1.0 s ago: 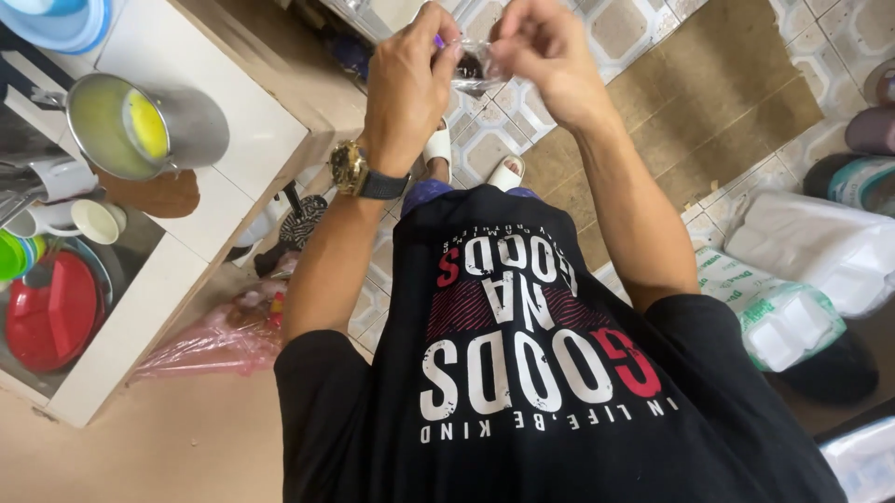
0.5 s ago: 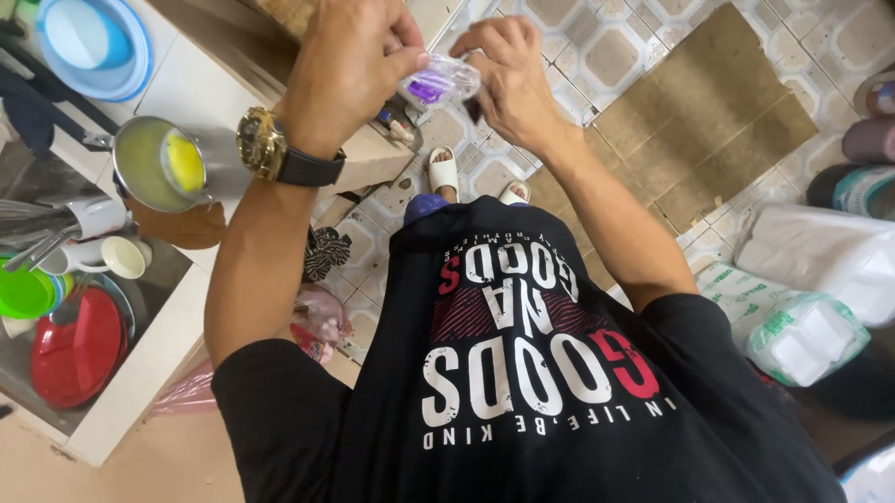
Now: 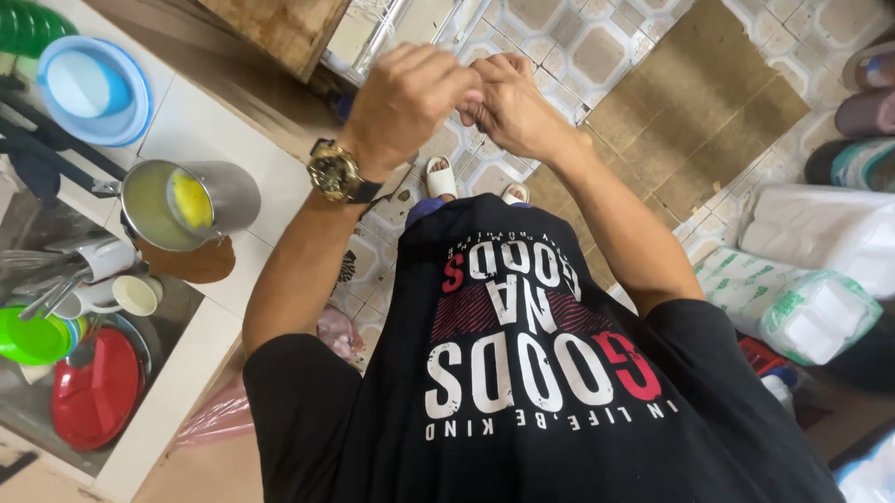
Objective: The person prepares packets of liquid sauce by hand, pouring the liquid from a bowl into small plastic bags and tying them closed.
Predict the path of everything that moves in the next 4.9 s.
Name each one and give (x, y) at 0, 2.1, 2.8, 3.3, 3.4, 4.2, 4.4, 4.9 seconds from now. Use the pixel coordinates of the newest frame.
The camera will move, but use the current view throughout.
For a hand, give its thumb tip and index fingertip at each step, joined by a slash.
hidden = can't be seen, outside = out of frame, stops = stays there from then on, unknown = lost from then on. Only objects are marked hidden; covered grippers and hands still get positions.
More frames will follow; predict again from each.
small clear bag of dark sauce: hidden outside outside outside outside (620, 50) (683, 14) (701, 42)
left hand: (490, 91)/(473, 85) outside outside outside outside (637, 30)/(618, 46) (660, 29)/(620, 61) (675, 77)/(639, 74)

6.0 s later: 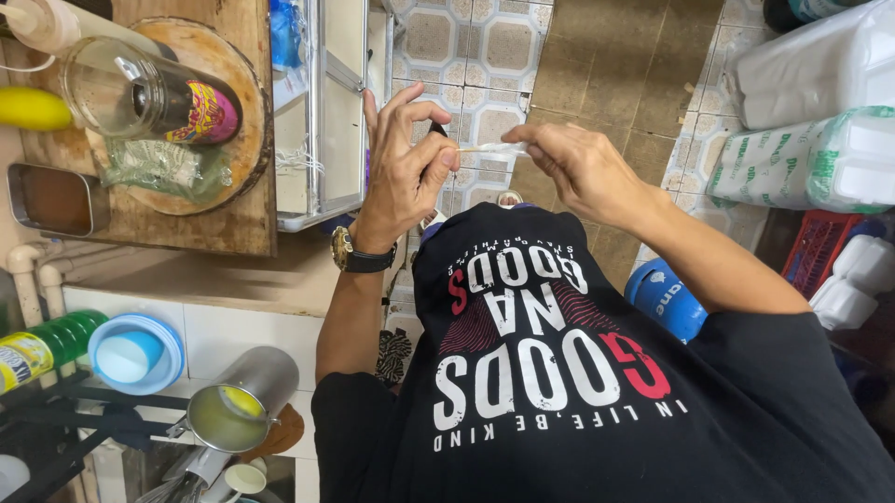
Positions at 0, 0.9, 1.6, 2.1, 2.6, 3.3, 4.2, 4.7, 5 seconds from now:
small clear bag of dark sauce: (445, 137) (473, 156) (454, 189) (440, 187) (443, 186) (446, 158) (441, 153) (460, 160) (465, 148)
left hand: (450, 148)/(450, 165) (474, 184)/(468, 190) (441, 165)/(470, 172) (437, 169)/(429, 154) (446, 186)/(429, 184) (435, 155)/(443, 166) (446, 165)/(448, 165) (455, 164)/(456, 152) (455, 166)/(456, 151)
right hand: (531, 149)/(513, 138) (495, 168)/(463, 120) (485, 89)/(490, 113) (424, 131)/(437, 118) (449, 173)/(447, 172) (447, 176)/(444, 170) (451, 169)/(447, 154) (465, 154)/(467, 158) (468, 155)/(476, 160)

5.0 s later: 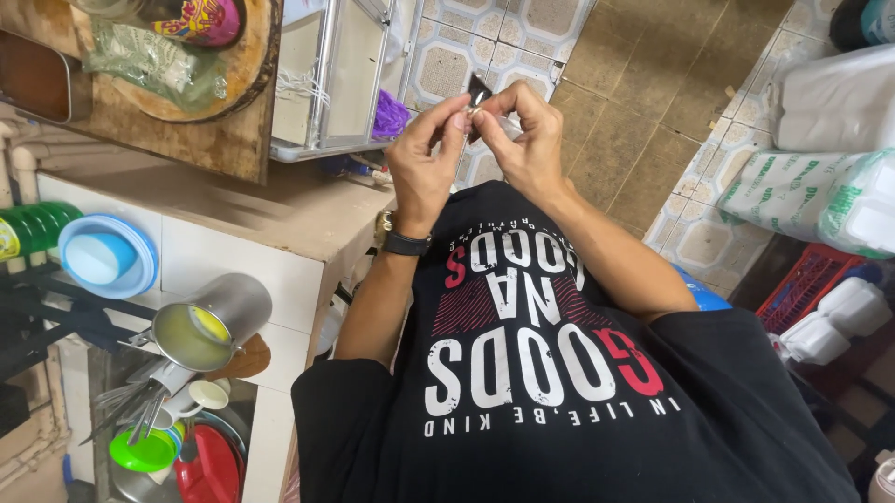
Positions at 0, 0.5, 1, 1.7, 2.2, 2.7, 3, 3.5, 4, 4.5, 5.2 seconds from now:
small clear bag of dark sauce: (477, 101) (496, 141) (517, 161) (467, 171) outside hidden hidden hidden hidden hidden hidden
small clear plastic bag: hidden hidden hidden hidden hidden hidden hidden hidden (109, 52) (78, 51) (197, 24)
left hand: (463, 119)/(466, 101) (474, 131)/(479, 132) (499, 175)/(504, 173) (400, 168)/(405, 145) (270, 56)/(315, 45) (18, 65)/(33, 68) outside outside (56, 62)/(27, 26) outside/(58, 31) (119, 7)/outside
right hand: (479, 109)/(486, 116) (481, 141)/(480, 126) (510, 160)/(514, 161) (452, 159)/(457, 148) outside outside (159, 66)/(161, 79) (163, 62)/(152, 55) (109, 45)/(130, 60) (88, 57)/(103, 32) outside/(247, 11)

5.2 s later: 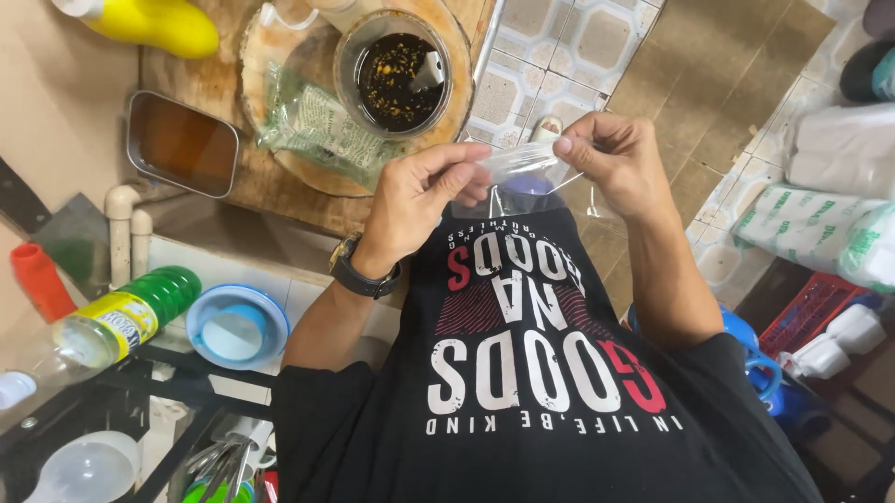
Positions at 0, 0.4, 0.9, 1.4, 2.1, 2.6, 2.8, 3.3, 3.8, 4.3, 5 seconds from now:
small clear plastic bag: (524, 170) (548, 128) (521, 131) (515, 130) (513, 131) (524, 154) (532, 140) (526, 132) (515, 132) (483, 136) (326, 170)
left hand: (471, 163)/(487, 148) (515, 144)/(492, 145) (482, 132)/(496, 156) (500, 122)/(501, 117) (493, 126)/(490, 120) (506, 141)/(519, 129) (533, 140)/(533, 103) (504, 129)/(506, 107) (483, 135)/(490, 121) (473, 149)/(477, 125) (301, 165)/(300, 180)
right hand: (549, 139)/(558, 151) (619, 110)/(647, 119) (559, 123)/(552, 130) (501, 157)/(541, 115) (546, 135)/(537, 132) (546, 148)/(536, 146) (550, 145)/(542, 135) (541, 120)/(549, 113) (525, 146)/(545, 93) (491, 151)/(489, 121) (377, 106)/(408, 48)

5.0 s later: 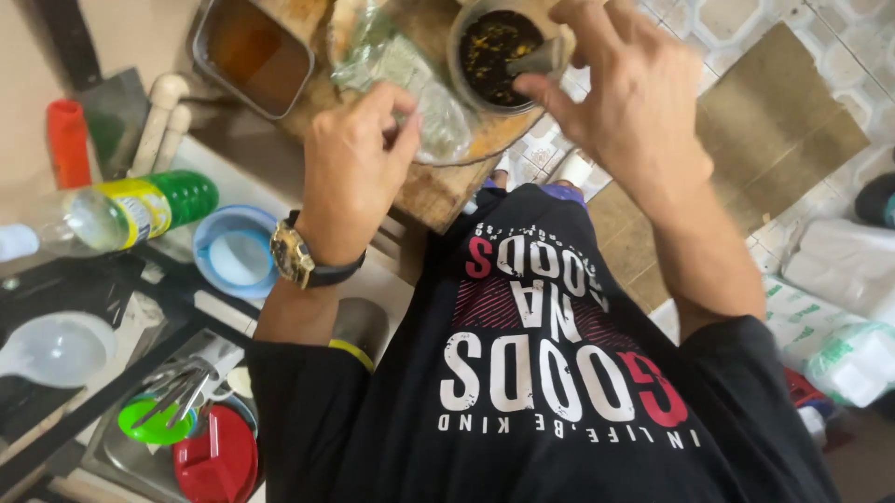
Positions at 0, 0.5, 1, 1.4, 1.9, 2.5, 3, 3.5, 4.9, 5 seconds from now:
small clear plastic bag: (436, 123) (418, 124) (422, 108) (422, 100) (433, 102) (435, 104) (435, 105) (441, 106) (440, 122) (440, 128)
long-handled metal spoon: (536, 60) (527, 41) (533, 52) (550, 52) (541, 47) (529, 42) (556, 48) (590, 47) (561, 79) (559, 80)
left hand: (412, 110)/(410, 125) (403, 97)/(397, 106) (397, 75)/(390, 84) (397, 68)/(391, 82) (406, 65)/(399, 79) (408, 65)/(402, 79) (408, 67)/(403, 81) (418, 62)/(406, 83) (433, 56)/(429, 76) (436, 59)/(432, 78)
right hand: (505, 77)/(565, 29) (511, 49)/(512, 15) (535, 41)/(539, 30) (573, 75)/(572, 54) (511, 49)/(526, 59) (562, 61)/(550, 70) (577, 33)/(582, 29) (652, 18)/(665, 56) unknown

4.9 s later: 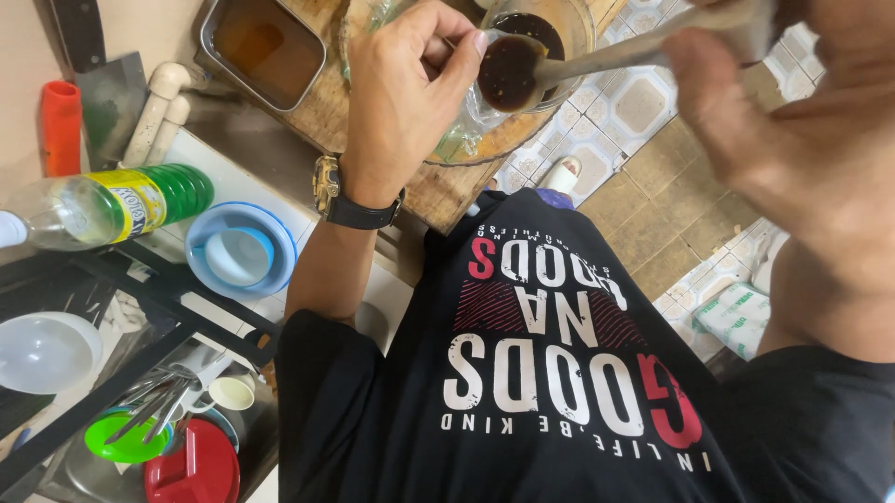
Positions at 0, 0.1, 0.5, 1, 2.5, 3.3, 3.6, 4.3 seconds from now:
small clear plastic bag: (480, 101) (479, 106) (486, 99) (495, 90) (487, 94) (470, 121) (475, 121) (460, 99)
long-handled metal spoon: (598, 63) (596, 65) (620, 49) (640, 36) hidden hidden (520, 98) hidden
left hand: (478, 32)/(473, 53) (481, 35)/(476, 55) (464, 50)/(465, 57) (479, 43)/(474, 68) (478, 47)/(468, 71) (469, 53)/(463, 69) (472, 51)/(465, 72) (452, 51)/(448, 73)

